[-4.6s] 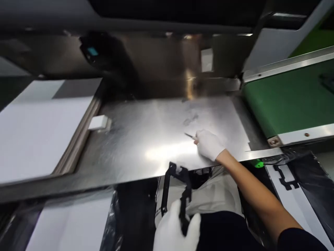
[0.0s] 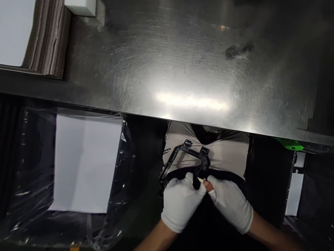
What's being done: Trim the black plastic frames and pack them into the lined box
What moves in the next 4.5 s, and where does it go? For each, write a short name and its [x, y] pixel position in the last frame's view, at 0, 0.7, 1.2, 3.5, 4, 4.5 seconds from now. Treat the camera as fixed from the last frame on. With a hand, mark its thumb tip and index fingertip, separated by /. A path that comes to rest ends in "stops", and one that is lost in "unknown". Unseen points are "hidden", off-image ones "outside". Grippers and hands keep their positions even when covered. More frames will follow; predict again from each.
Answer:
black plastic frame: [184, 166] [171, 164] [186, 100] [295, 198] stops
slim metal utility knife: [207, 183] [247, 174] [207, 117] [222, 79] stops
left hand: [202, 177]/[193, 186] [168, 178]/[172, 211] [234, 73]/[223, 105] unknown
right hand: [204, 181]/[207, 191] [251, 171]/[239, 185] [224, 117]/[221, 111] outside outside unknown

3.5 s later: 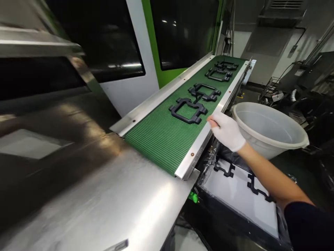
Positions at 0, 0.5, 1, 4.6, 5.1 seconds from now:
black plastic frame: [205, 92] [195, 112] [58, 104] outside hidden
black plastic frame: [188, 111] [188, 111] [118, 173] [123, 208] [123, 208]
slim metal utility knife: [112, 248] [112, 248] [112, 248] outside outside
right hand: [211, 123]/[208, 123] [184, 124]/[188, 125] [87, 137]/[79, 131] outside outside

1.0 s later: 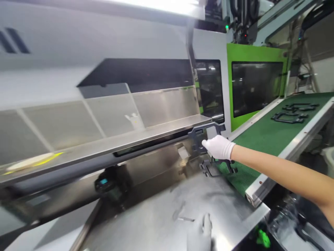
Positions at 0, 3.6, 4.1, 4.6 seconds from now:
black plastic frame: [207, 136] outside outside outside
black plastic frame: [218, 167] [211, 195] stops
slim metal utility knife: [189, 220] outside outside outside
right hand: [211, 148]/[208, 146] outside outside outside

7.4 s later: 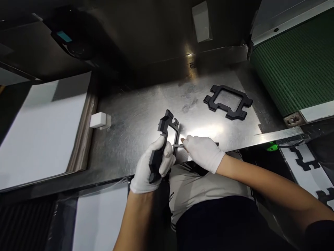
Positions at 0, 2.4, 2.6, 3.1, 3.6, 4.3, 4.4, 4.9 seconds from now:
black plastic frame: [165, 144] [123, 201] stops
black plastic frame: [228, 102] hidden hidden [197, 195] [201, 194] [201, 192] [201, 193] [201, 197]
slim metal utility knife: [182, 146] [201, 124] [196, 123] [203, 210] [205, 206] [205, 205] [206, 205] [217, 203]
right hand: [190, 141]/[187, 141] [183, 144]/[179, 135] [198, 125]/[198, 119] [204, 209]/[211, 216] [202, 207]/[202, 208] [205, 205]/[205, 211] [206, 205]/[206, 213] [212, 204]/[222, 218]

